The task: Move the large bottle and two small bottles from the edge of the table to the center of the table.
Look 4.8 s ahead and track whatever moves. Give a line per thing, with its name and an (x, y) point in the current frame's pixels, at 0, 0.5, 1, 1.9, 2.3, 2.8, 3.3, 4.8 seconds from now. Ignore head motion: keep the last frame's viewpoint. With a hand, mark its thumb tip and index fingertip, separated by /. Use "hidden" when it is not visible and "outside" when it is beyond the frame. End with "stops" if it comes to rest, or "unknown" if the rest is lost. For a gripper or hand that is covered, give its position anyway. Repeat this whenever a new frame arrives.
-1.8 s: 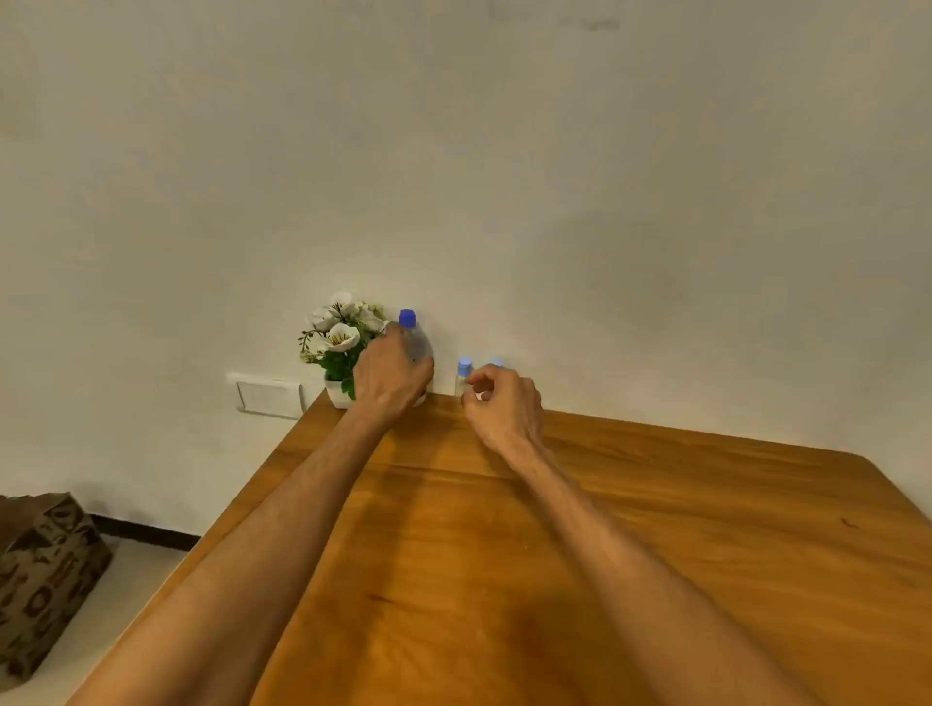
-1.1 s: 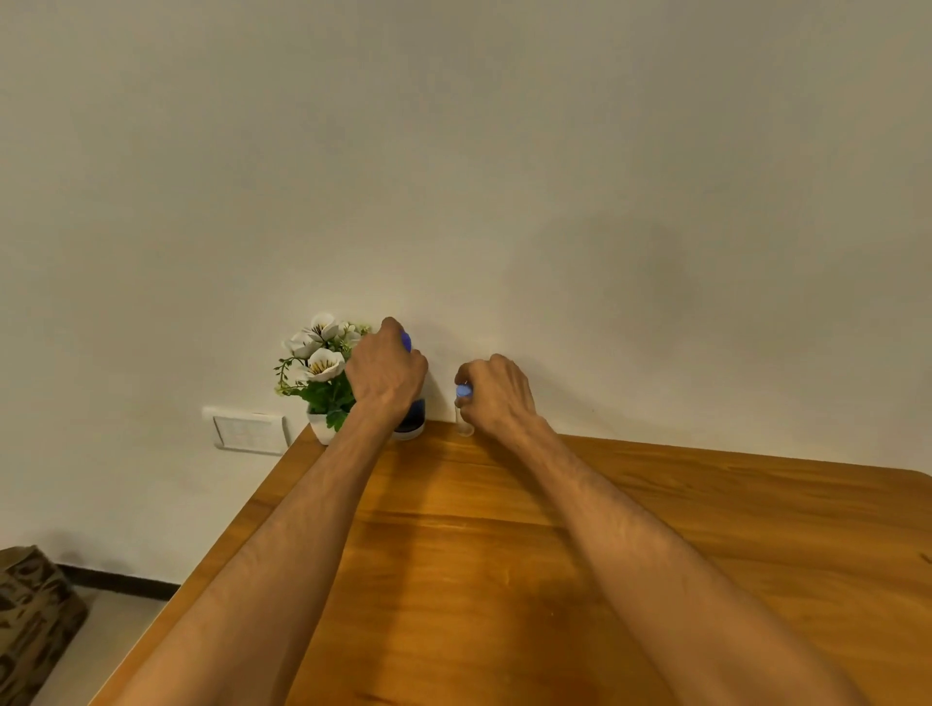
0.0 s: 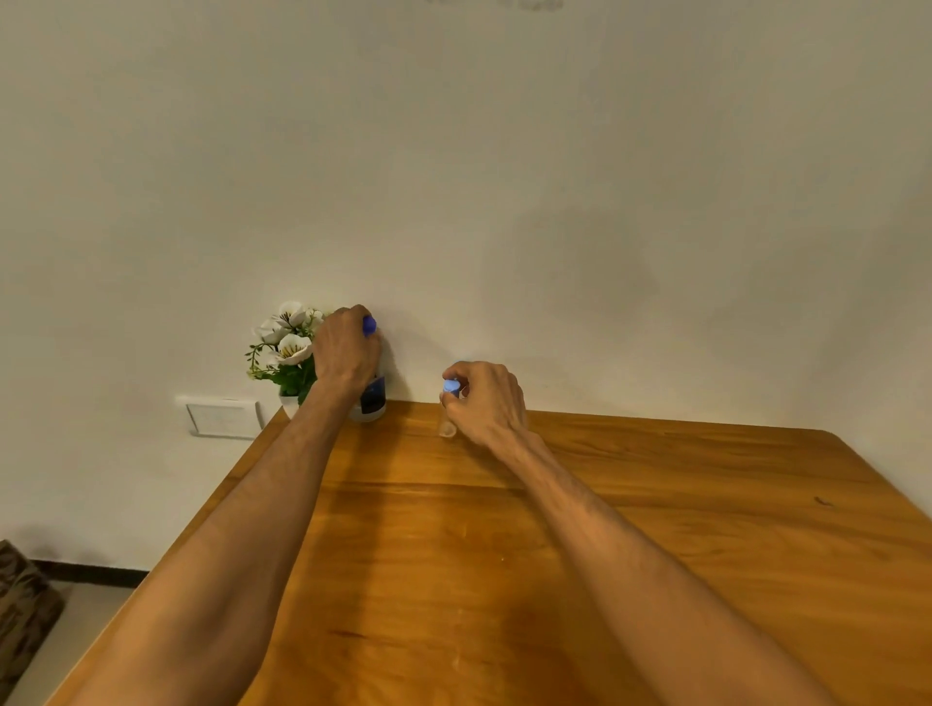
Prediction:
large clear bottle with label: (371, 381) (374, 380) (376, 380) (476, 457) (668, 591) (730, 605) (715, 619) (715, 619)
dark blue cap: (368, 325) (372, 324) (377, 324) (470, 389) (669, 509) (722, 527) stops
small clear bottle: (449, 418) (443, 416) (446, 412) (539, 459) (728, 640) outside (548, 633) (553, 631)
light blue cap: (451, 386) (448, 384) (451, 383) (544, 415) (732, 583) (717, 674) (547, 581) (553, 587)
small clear bottle: (463, 397) (463, 397) (463, 397) (463, 397) (463, 397) (463, 397) (463, 397) (480, 597)
light blue cap: (463, 370) (463, 370) (463, 370) (463, 370) (463, 370) (463, 370) (463, 370) (475, 542)
left hand: (370, 330)/(362, 320) (372, 332)/(367, 321) (381, 325)/(372, 320) (513, 444)/(482, 386) (714, 583)/(680, 486) (765, 573)/(703, 457) (481, 523)/(477, 498) (495, 551)/(484, 526)
right hand: (450, 393)/(449, 378) (443, 391)/(445, 375) (447, 389)/(449, 371) (547, 428)/(546, 405) (724, 606)/(722, 549) (703, 696)/(719, 654) (537, 594)/(550, 538) (744, 598)/(751, 562)

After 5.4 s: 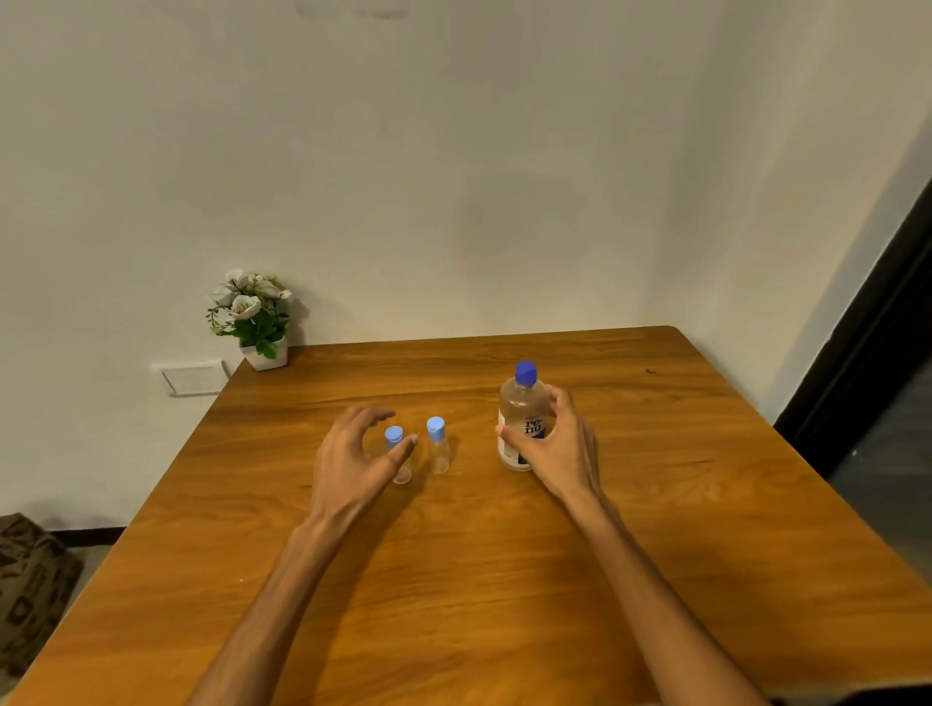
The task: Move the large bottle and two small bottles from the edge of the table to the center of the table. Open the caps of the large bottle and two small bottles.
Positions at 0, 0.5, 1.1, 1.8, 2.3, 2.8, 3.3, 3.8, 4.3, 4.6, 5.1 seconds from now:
large clear bottle with label: (523, 424) (548, 481) (574, 514) (620, 489) stops
dark blue cap: (526, 374) (552, 418) (576, 460) (554, 449) (569, 475) stops
small clear bottle: (440, 456) (440, 456) (440, 456) (440, 456) (440, 456) (440, 456) (443, 458) (492, 516) (493, 518) (500, 516) (516, 513)
light blue cap: (435, 428) (435, 428) (435, 428) (435, 428) (435, 428) (435, 428) (435, 428) (484, 479) (483, 482) (467, 461) (483, 493)
left hand: (415, 435)/(395, 414) (560, 434)/(570, 391) (591, 476)/(594, 443) (563, 454)/(556, 431) (579, 481)/(569, 454) (494, 495)/(498, 486) (444, 432)/(440, 409) (504, 470)/(474, 473) (496, 486)/(485, 473) (492, 448)/(465, 458) (494, 502)/(479, 476)
right hand: (497, 430)/(540, 384) (530, 493)/(552, 428) (551, 525)/(574, 464) (587, 494)/(639, 433) (590, 492)/(641, 431) (573, 541)/(574, 529) (433, 459)/(444, 432) (484, 519)/(493, 505) (480, 517)/(494, 499) (490, 523)/(509, 502) (493, 528)/(517, 495)

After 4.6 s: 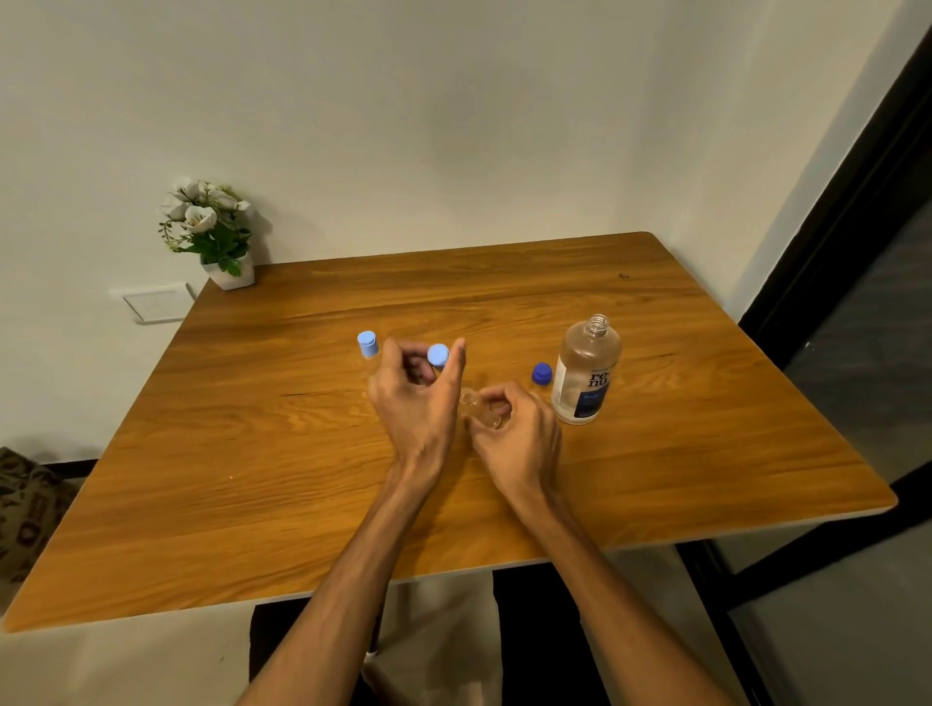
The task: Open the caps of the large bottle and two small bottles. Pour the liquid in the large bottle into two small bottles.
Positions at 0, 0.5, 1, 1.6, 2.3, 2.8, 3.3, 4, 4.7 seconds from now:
large clear bottle with label: (585, 373) (585, 373) (585, 373) (585, 373) (585, 373) (585, 373) (585, 373) (576, 363) (544, 328)
small clear bottle: (473, 408) (488, 404) (485, 406) (485, 406) (485, 406) (485, 406) (485, 406) (488, 407) (476, 382)
light blue cap: (438, 355) (458, 391) (454, 400) stops
small clear bottle: (373, 367) (373, 367) (373, 367) (387, 428) stops
light blue cap: (367, 344) (367, 344) (367, 344) (382, 389) (365, 379) (371, 393) stops
left hand: (462, 342)/(436, 353) (468, 399)/(454, 377) (381, 356)/(351, 337) (392, 403)/(388, 386) (369, 376)/(364, 362) (385, 401)/(375, 370) (401, 421)/(406, 412) (513, 407)/(485, 376) (507, 381)/(470, 348)
right hand: (464, 416)/(481, 396) (467, 419)/(489, 389) (471, 445)/(473, 439) (378, 433)/(383, 401) (379, 428)/(394, 405) (378, 435)/(397, 410) (462, 436)/(468, 418) (546, 387)/(591, 334) (549, 362)/(552, 279)

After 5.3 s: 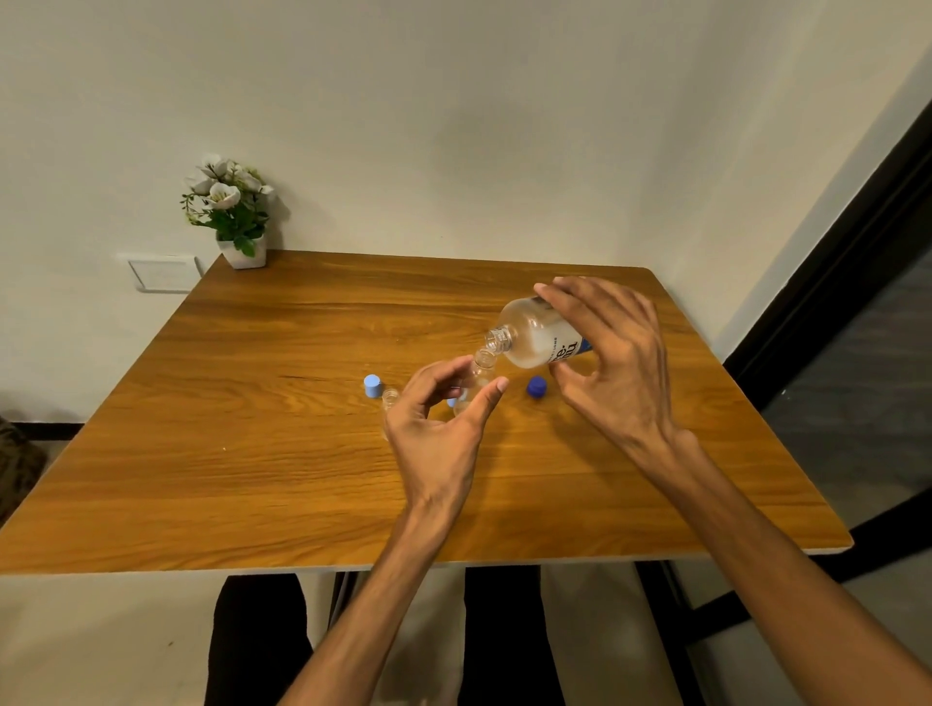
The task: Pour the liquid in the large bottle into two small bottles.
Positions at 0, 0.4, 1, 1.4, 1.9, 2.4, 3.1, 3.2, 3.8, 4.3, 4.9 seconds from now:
right hand: (560, 357)/(554, 284) (561, 350)/(555, 280) (564, 347)/(556, 278) (567, 344)/(556, 277) (569, 342)/(556, 277) (569, 340)/(556, 276) (573, 334)/(555, 271) stops

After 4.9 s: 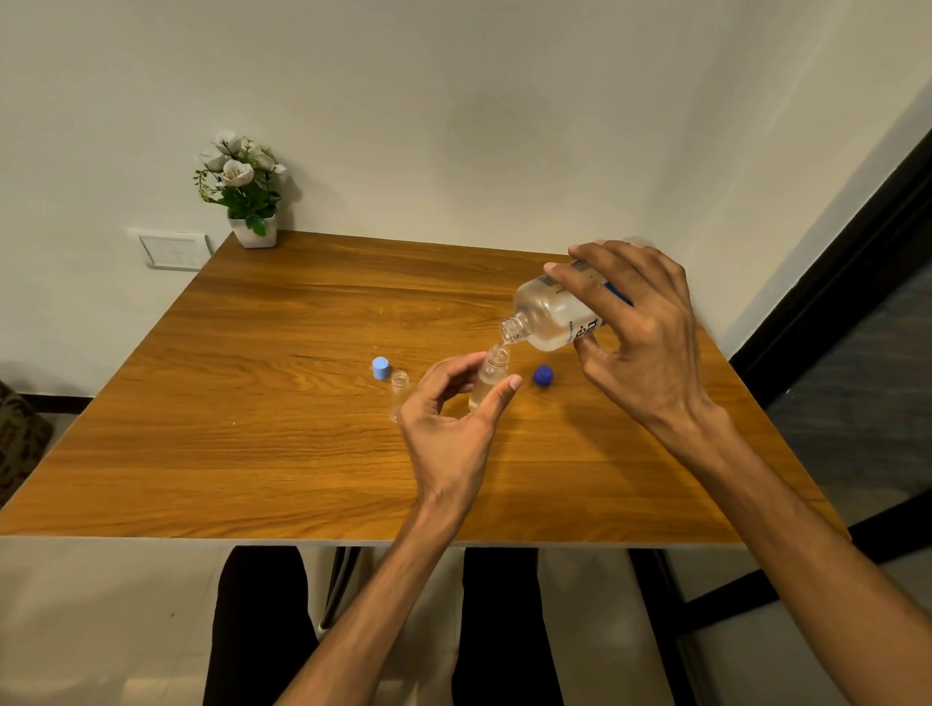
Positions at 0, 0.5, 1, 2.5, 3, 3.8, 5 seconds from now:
large clear bottle with label: (564, 307) (563, 308) (563, 307) (575, 383) (568, 389) (521, 359) (526, 327)
small clear bottle: (399, 393) (399, 393) (399, 393) (399, 393) (399, 393) (435, 386) (453, 387)
left hand: (511, 381)/(482, 355) (511, 380)/(482, 355) (512, 378)/(483, 352) (521, 378)/(496, 356) (478, 395)/(464, 380) (458, 390)/(435, 368) (479, 391)/(451, 368)
right hand: (589, 322)/(570, 259) (585, 322)/(568, 260) (585, 323)/(566, 260) (545, 395)/(590, 357) (538, 401)/(585, 359) (532, 389)/(532, 316) (548, 349)/(527, 284)

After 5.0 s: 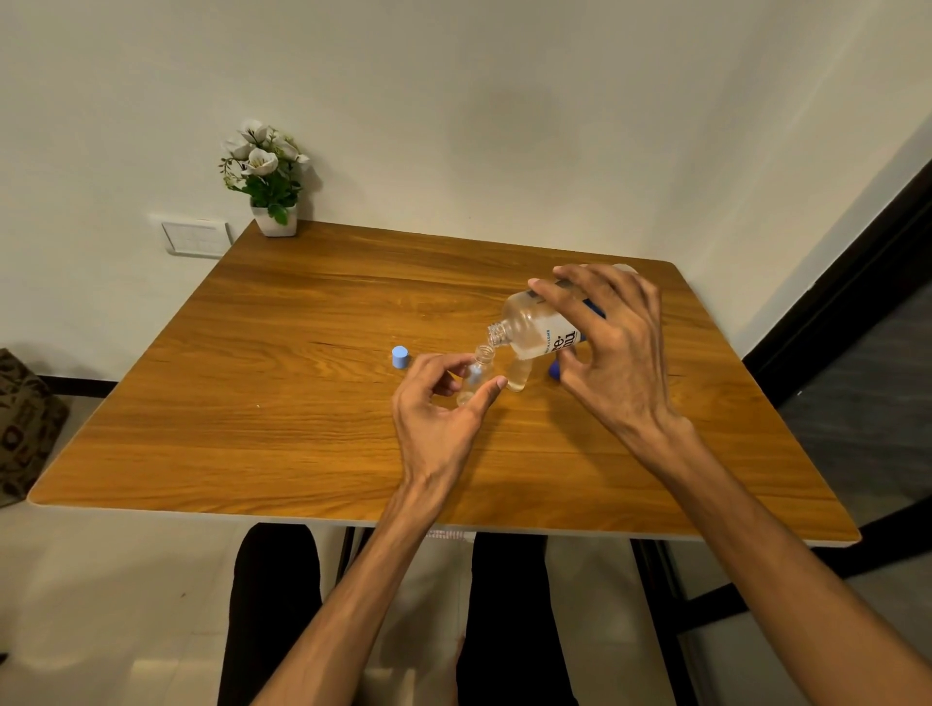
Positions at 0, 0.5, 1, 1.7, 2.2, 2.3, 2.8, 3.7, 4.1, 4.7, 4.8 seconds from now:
large clear bottle with label: (549, 319) (548, 317) (548, 312) (548, 309) (546, 309) (544, 309) (543, 307) (535, 307) stops
right hand: (570, 341)/(553, 275) (570, 338)/(548, 274) (571, 333)/(549, 271) (572, 330)/(547, 269) (571, 326)/(544, 270) (571, 326)/(543, 270) (569, 321)/(541, 268) (551, 313)/(528, 273) (546, 314)/(523, 275) stops

